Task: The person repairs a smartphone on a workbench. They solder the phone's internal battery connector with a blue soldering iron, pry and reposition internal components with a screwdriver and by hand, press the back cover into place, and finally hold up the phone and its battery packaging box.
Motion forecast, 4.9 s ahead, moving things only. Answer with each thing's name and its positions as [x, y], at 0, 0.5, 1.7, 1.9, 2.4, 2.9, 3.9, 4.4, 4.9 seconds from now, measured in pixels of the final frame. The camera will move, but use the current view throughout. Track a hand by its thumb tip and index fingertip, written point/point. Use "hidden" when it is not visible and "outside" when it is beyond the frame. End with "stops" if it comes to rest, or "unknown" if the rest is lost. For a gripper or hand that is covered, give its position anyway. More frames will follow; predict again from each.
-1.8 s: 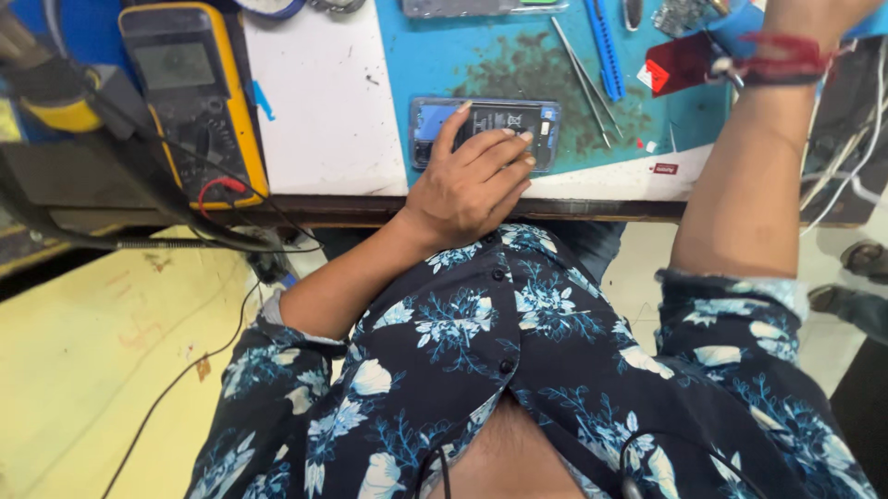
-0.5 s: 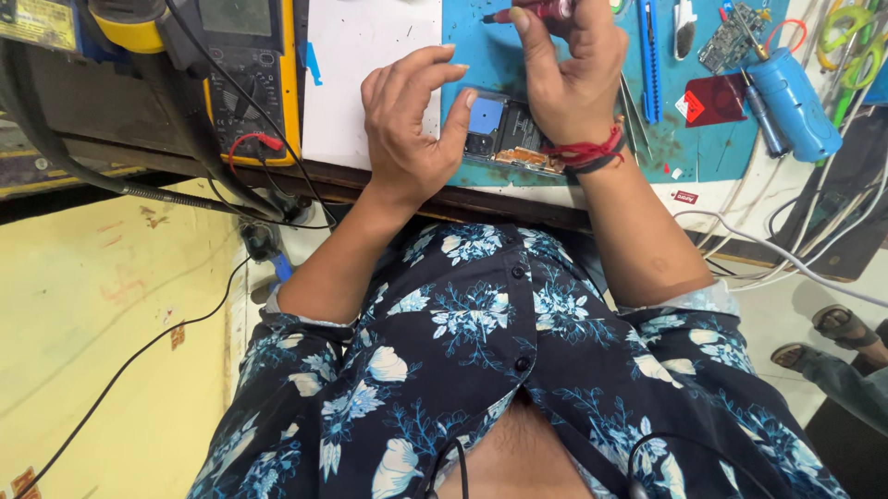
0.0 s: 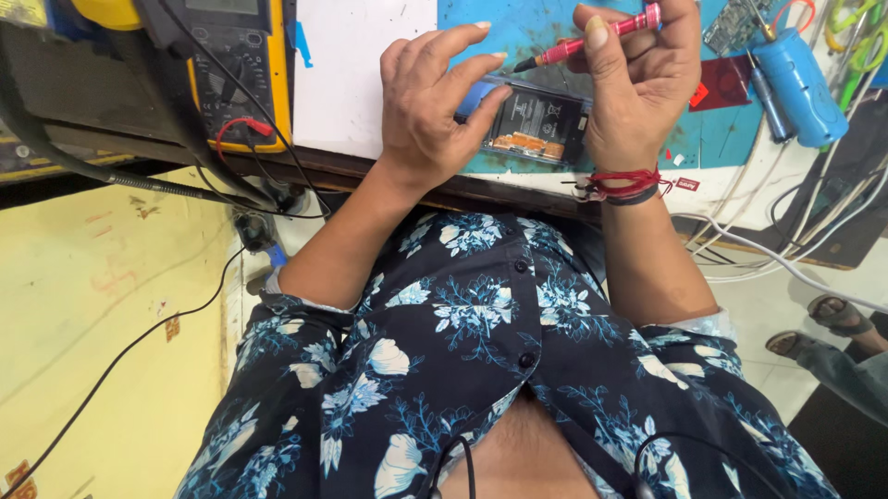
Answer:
red precision screwdriver: [588, 40] [568, 58] [644, 97] [634, 98] [631, 99] [625, 112] [607, 105] hidden hidden
left hand: [501, 92]/[494, 62] [496, 88]/[491, 80] [551, 179]/[552, 147] [548, 175]/[551, 147] [550, 174]/[552, 146] [548, 171]/[550, 148] [548, 169]/[550, 145] [550, 174]/[552, 146] [532, 138]/[522, 122]
right hand: [597, 29]/outside [577, 50]/[625, 11] [638, 101]/[686, 64] [629, 103]/[668, 65] [625, 104]/[659, 72] [616, 113]/[646, 112] [610, 104]/[654, 100] unknown

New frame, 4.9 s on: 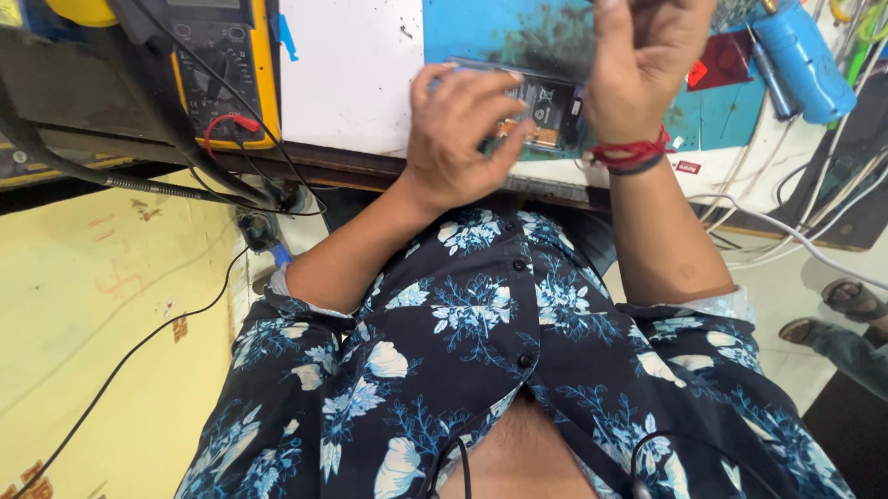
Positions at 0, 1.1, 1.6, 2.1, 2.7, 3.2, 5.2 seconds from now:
red precision screwdriver: hidden [578, 103] [614, 144] [597, 145] [600, 152] [594, 147] [602, 17]
left hand: [527, 126]/[517, 110] [519, 115]/[519, 101] [544, 152]/[541, 119] [541, 147]/[540, 113] [542, 146]/[539, 113] [542, 145]/[541, 113] [526, 122]/[520, 98]
right hand: outside [582, 104]/[610, 72] [616, 141]/[631, 118] [596, 144]/[605, 128] [590, 165]/[625, 156] [597, 151]/[637, 152] outside

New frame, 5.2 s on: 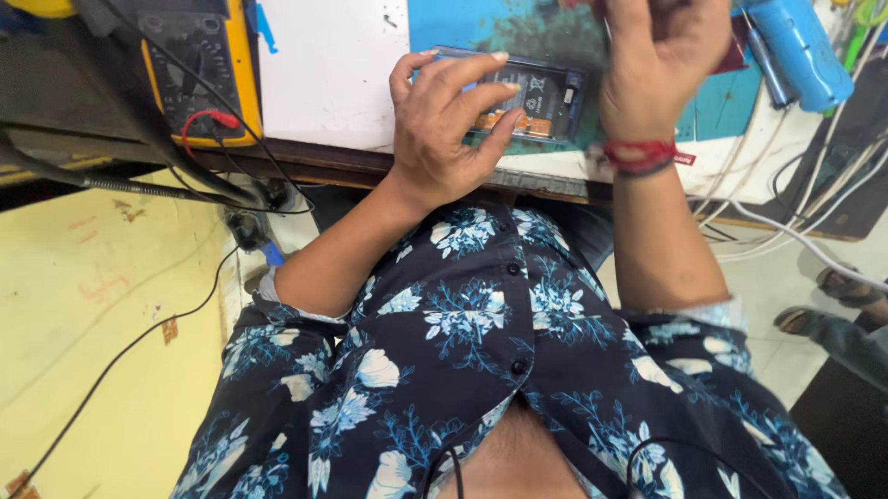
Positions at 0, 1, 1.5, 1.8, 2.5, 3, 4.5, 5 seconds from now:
red precision screwdriver: [594, 4] [601, 85] [580, 106] [637, 85] [627, 85] [630, 96] hidden hidden
left hand: [517, 115]/[510, 90] [513, 118]/[510, 106] [513, 119]/[513, 105] [535, 143]/[531, 97] [536, 142]/[526, 102] [536, 143]/[529, 102] [535, 140]/[533, 101] [513, 113]/[497, 108]
right hand: outside [592, 83]/[624, 67] [562, 116]/[618, 85] [626, 91]/[676, 61] [612, 85]/[650, 58] [626, 105]/[658, 97] unknown

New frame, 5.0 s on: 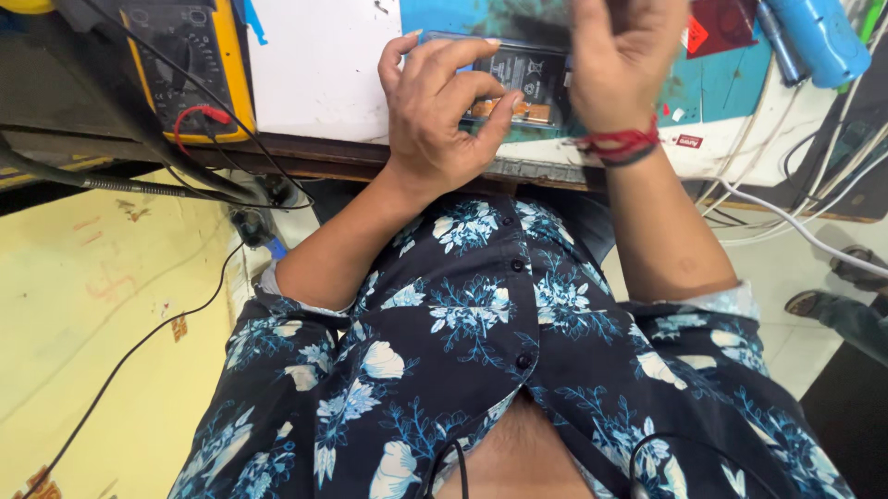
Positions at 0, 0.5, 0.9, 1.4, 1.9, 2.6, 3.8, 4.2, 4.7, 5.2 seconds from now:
red precision screwdriver: hidden hidden [594, 49] [592, 64] [588, 76] [581, 95] [643, 50] [637, 50] [630, 49] [604, 60]
left hand: [512, 100]/[494, 95] [507, 96]/[490, 80] [510, 94]/[505, 74] [502, 97]/[504, 81] [502, 97]/[503, 84] [504, 98]/[502, 86] [531, 128]/[524, 85] stops

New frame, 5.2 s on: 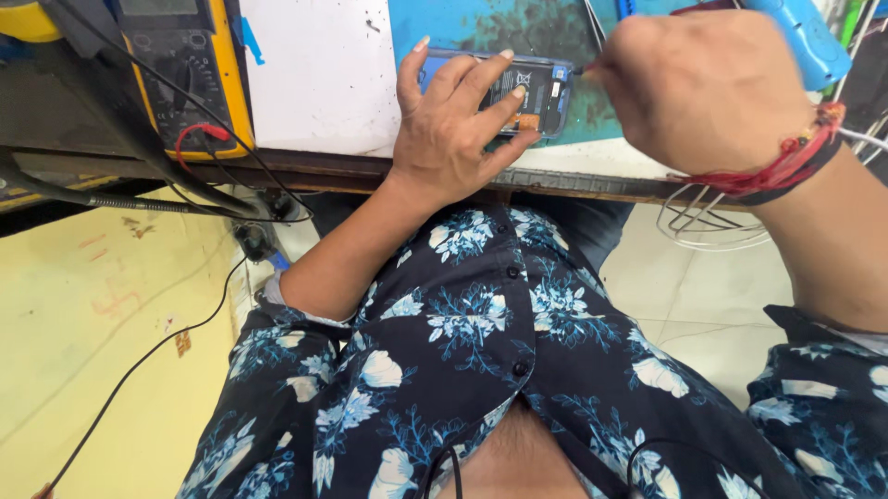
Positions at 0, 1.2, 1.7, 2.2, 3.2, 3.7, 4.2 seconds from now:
red precision screwdriver: [591, 71] [594, 64] hidden hidden [576, 82] [568, 96] [565, 100]
left hand: [525, 137]/[516, 95] [527, 138]/[516, 96] [526, 134]/[518, 97] [526, 130]/[512, 107] [497, 101]/[495, 89] [499, 104]/[498, 92] [500, 109]/[501, 96]
right hand: [607, 85]/[630, 76] [604, 60]/[639, 49] outside/[540, 6] outside [582, 81]/[616, 37] [558, 92]/[587, 48] [557, 105]/[586, 78]

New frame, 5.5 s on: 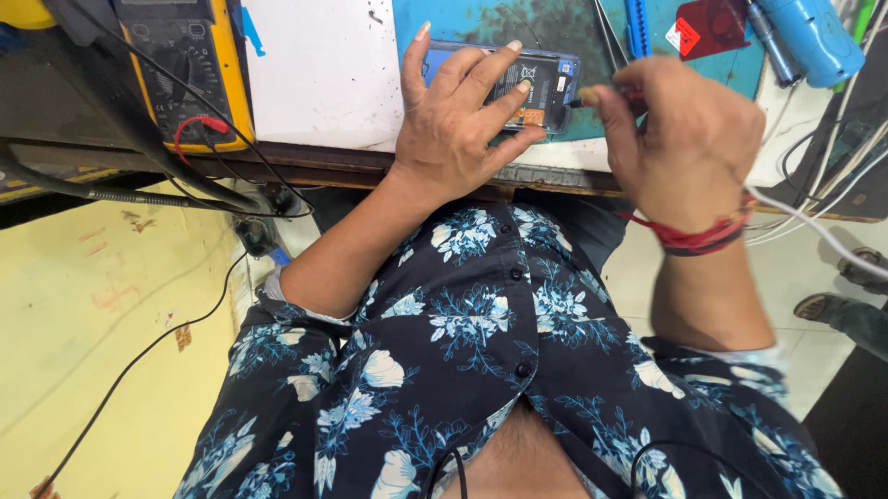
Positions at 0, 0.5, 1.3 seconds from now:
right hand: [595, 96]/[622, 85] [604, 114]/[648, 99] [596, 109]/[639, 107]

